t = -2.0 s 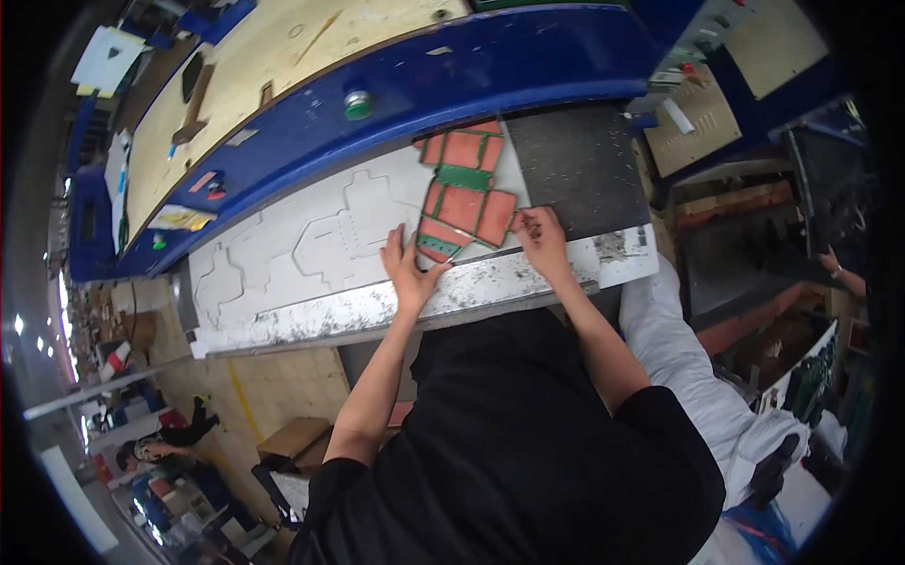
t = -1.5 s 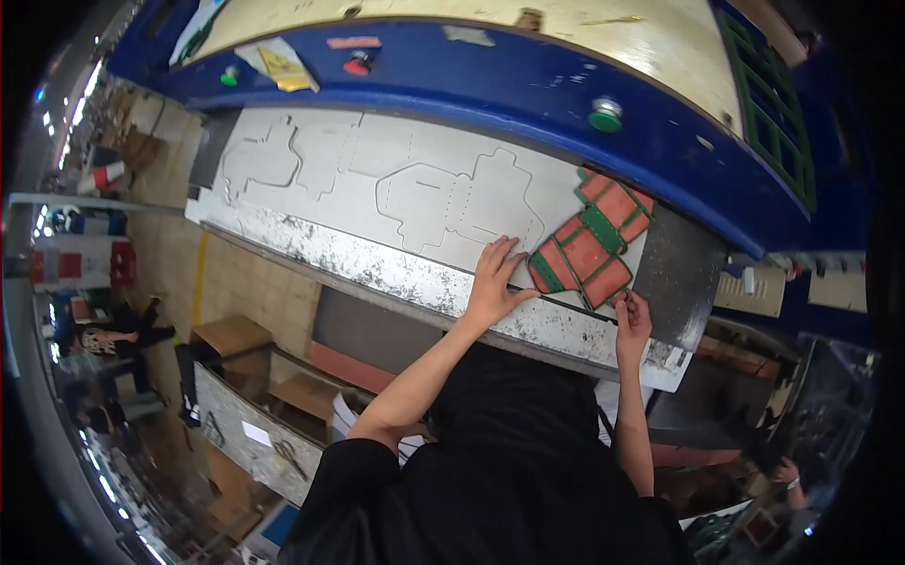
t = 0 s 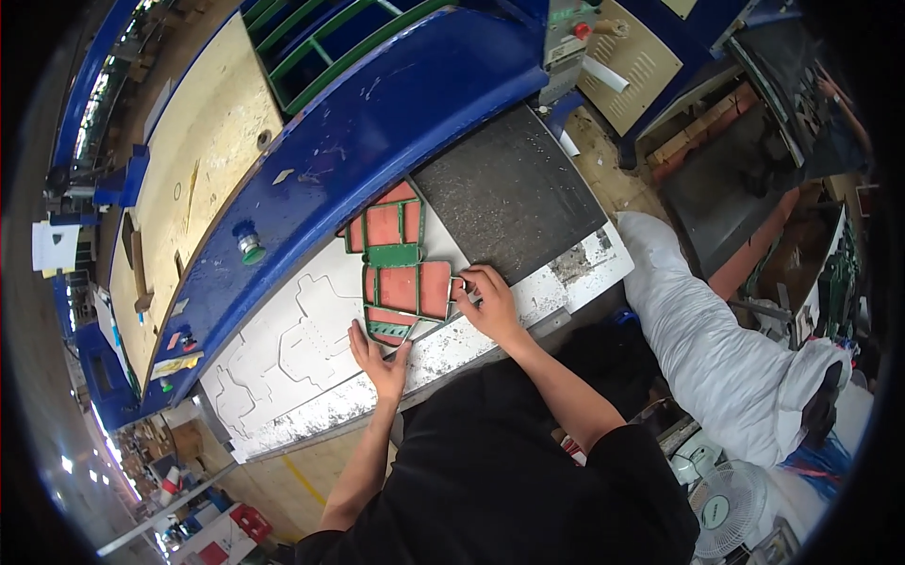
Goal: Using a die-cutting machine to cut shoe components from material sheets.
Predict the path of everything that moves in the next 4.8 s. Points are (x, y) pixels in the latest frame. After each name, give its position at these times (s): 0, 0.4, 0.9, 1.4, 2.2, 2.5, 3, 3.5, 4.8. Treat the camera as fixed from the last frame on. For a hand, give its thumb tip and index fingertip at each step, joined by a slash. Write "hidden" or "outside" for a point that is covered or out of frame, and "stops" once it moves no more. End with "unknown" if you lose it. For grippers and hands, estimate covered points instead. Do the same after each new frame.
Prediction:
green and red cutting die: (392, 258) (409, 250) (422, 267) (422, 267) hidden hidden hidden (415, 265) (446, 225)
sliding press table with dark cutting mat: (389, 325) (389, 325) (398, 347) (392, 310) (373, 300) (368, 295) (376, 304) (393, 326) (393, 326)
left hand: (408, 342)/(380, 337) (418, 338)/(376, 317) (414, 388)/(405, 388) (399, 370)/(400, 377) (394, 359)/(394, 365) (392, 358)/(392, 362) (400, 365)/(400, 367) (356, 323)/(345, 317) (395, 297)/(373, 282)
right hand: (459, 291)/(463, 274) (492, 263)/(487, 261) (440, 215)/(445, 227) (342, 314)/(363, 306) (481, 349)/(467, 328) (488, 348)/(468, 326) (495, 352)/(474, 330) (438, 339)/(400, 310) (405, 258)/(418, 241)

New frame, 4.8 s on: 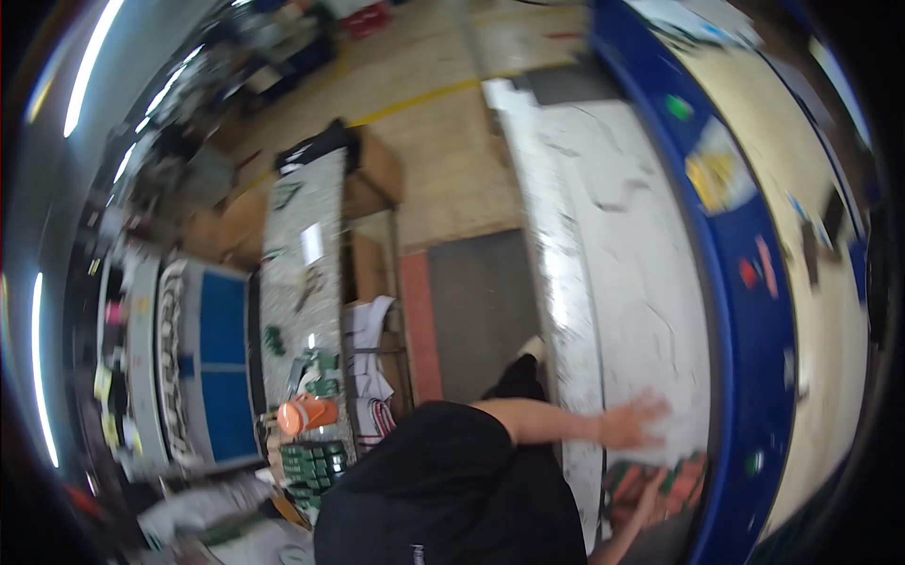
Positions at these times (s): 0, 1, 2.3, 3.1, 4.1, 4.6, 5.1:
green and red cutting die: (658, 490) (642, 504) (631, 545) (639, 558) stops
stack of grey die-cut pieces: hidden hidden (667, 458) (655, 461) (651, 470) (652, 486) (656, 506)
left hand: (642, 447)/(663, 440) (630, 429)/(649, 420) (613, 494)/(625, 500) (608, 494)/(648, 488) (625, 428)/(648, 422) (633, 427)/(657, 412) (634, 436)/(644, 427)
right hand: (662, 469)/(661, 464) (615, 521)/(662, 510) (626, 527)/(644, 549) (623, 501)/(627, 494) (639, 505)/(639, 499) (627, 501)/(626, 496) (636, 522)/(633, 514)

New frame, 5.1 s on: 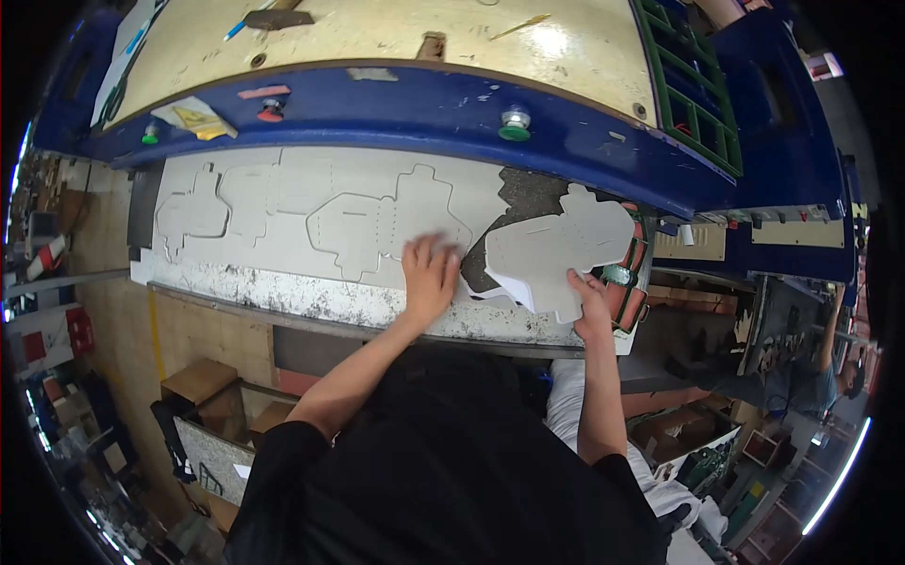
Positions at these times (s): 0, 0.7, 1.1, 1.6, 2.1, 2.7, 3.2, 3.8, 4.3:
stack of grey die-cut pieces: (561, 243) (598, 283) (609, 287) (650, 297) (470, 259) (391, 222) (389, 217) (364, 294) (399, 253)
small white scrap strip: (488, 294) (501, 320) (512, 319) (482, 334) hidden hidden hidden hidden hidden
left hand: (456, 259)/(453, 243) (504, 335)/(507, 340) (522, 291)/(518, 299) (505, 319)/(500, 328) (470, 282)/(462, 268) (399, 252)/(406, 256) (396, 230)/(413, 242) (352, 282)/(380, 280) (375, 261)/(403, 263)
right hand: (571, 270)/(561, 269) (591, 316)/(581, 310) (602, 318)/(595, 311) (639, 326)/(632, 323) (508, 300)/(521, 289) (478, 247)/(474, 255) (462, 235)/(453, 231) (411, 345)/(398, 310) (475, 195)/(420, 235)

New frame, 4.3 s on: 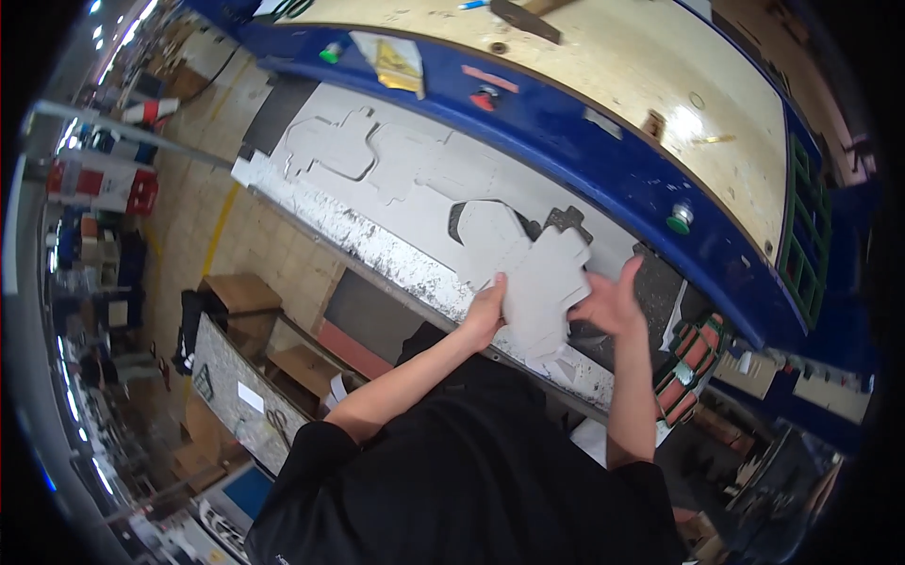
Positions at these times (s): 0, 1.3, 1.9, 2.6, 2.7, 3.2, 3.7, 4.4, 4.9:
stack of grey die-cut pieces: (520, 275) (613, 345) (668, 381) (457, 178) (454, 178) (439, 185) (413, 189) (342, 152) (276, 99)
left hand: (501, 272)/(519, 285) (562, 293)/(566, 298) (569, 356)/(604, 322) (450, 154)/(433, 149) (458, 157)/(448, 146) (448, 179)/(461, 141) (382, 177)/(389, 150) (321, 150)/(346, 151) (270, 110)/(289, 105)
right hand: (624, 260)/(558, 270) (606, 407)/(629, 394) (626, 430)/(638, 418) (502, 202)/(494, 209) (499, 201)/(497, 208) (481, 201)/(495, 196) (480, 225)/(481, 218) (376, 206)/(403, 181) (374, 199)/(395, 176)

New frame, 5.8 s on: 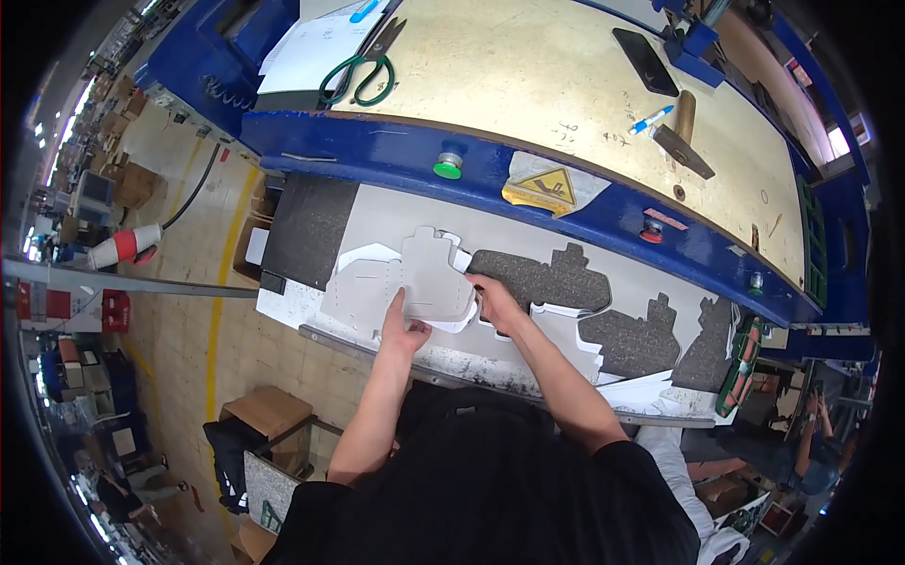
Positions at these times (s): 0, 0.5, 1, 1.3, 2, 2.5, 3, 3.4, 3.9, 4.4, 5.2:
green and red cutting die: (740, 366) (740, 366) (740, 366) (740, 366) (740, 366) (740, 366) (738, 361) (745, 429) (534, 348) (383, 249) (379, 225)
large grey layered material sheets: (530, 268) (530, 268) (530, 268) (530, 268) (530, 268) (530, 268) (583, 290) (577, 302) (500, 256) stops
stack of grey die-cut pieces: (403, 285) (391, 302) (475, 280) (502, 299) (493, 209) (526, 86) stops
left hand: (404, 290)/(407, 298) (393, 323)/(392, 309) (471, 342)/(466, 336) (450, 282)/(436, 251) (402, 186)/(324, 148) (558, 300)/(556, 277) (595, 305)/(567, 305) (577, 359)/(567, 358) (348, 264)/(341, 260) (360, 270)/(344, 222) (364, 272)/(356, 235)
right hand: (470, 273)/(457, 281) (458, 295)/(451, 312) (530, 332)/(532, 316) (550, 335)/(560, 312) (538, 266)/(550, 252) (624, 254)/(621, 295) (720, 366)/(751, 352) (737, 406)/(743, 394) (552, 383)/(554, 314) (458, 304)/(471, 251) (479, 302)/(498, 260)

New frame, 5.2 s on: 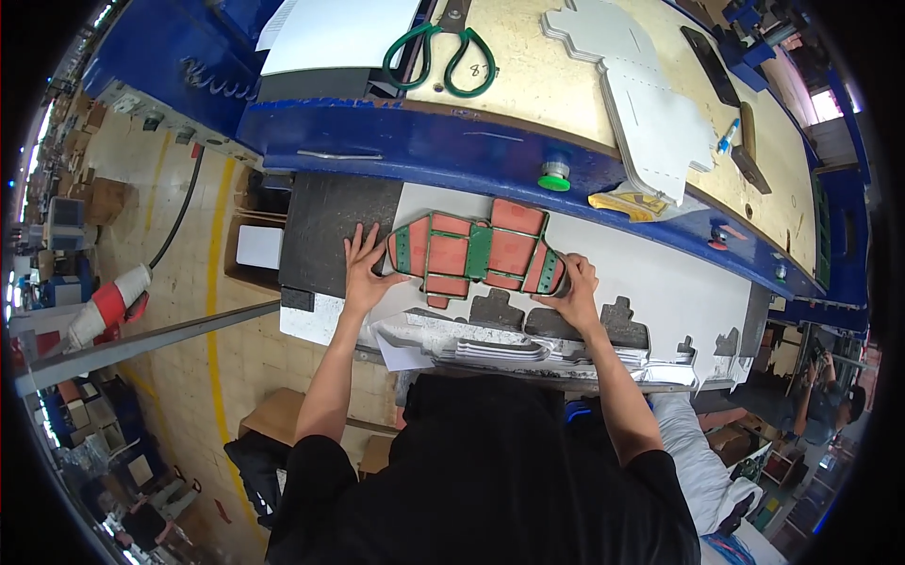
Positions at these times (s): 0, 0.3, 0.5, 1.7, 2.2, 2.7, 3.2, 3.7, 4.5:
green and red cutting die: (478, 253) (495, 218) (495, 218) (495, 218) (495, 218) (483, 255) (590, 343) (614, 286) (628, 286)
sliding press table with dark cutting mat: (530, 297) (530, 297) (530, 297) (559, 198) (534, 245) (534, 304) stops
left hand: (405, 277)/(391, 237) (396, 265)/(379, 225) (437, 292)/(425, 276) (468, 226)/(470, 221) (463, 290)/(461, 275) (394, 292)/(396, 218) (389, 304)/(395, 236) (526, 307)/(527, 229) (542, 306)/(525, 239)
right hand: (537, 299)/(555, 255) (545, 293)/(572, 236) (570, 252)/(587, 231) (596, 253)/(599, 248) (588, 313)/(592, 301) (407, 281)/(418, 219) (588, 355)/(627, 301) (642, 313)/(628, 328) (642, 290)/(654, 269)

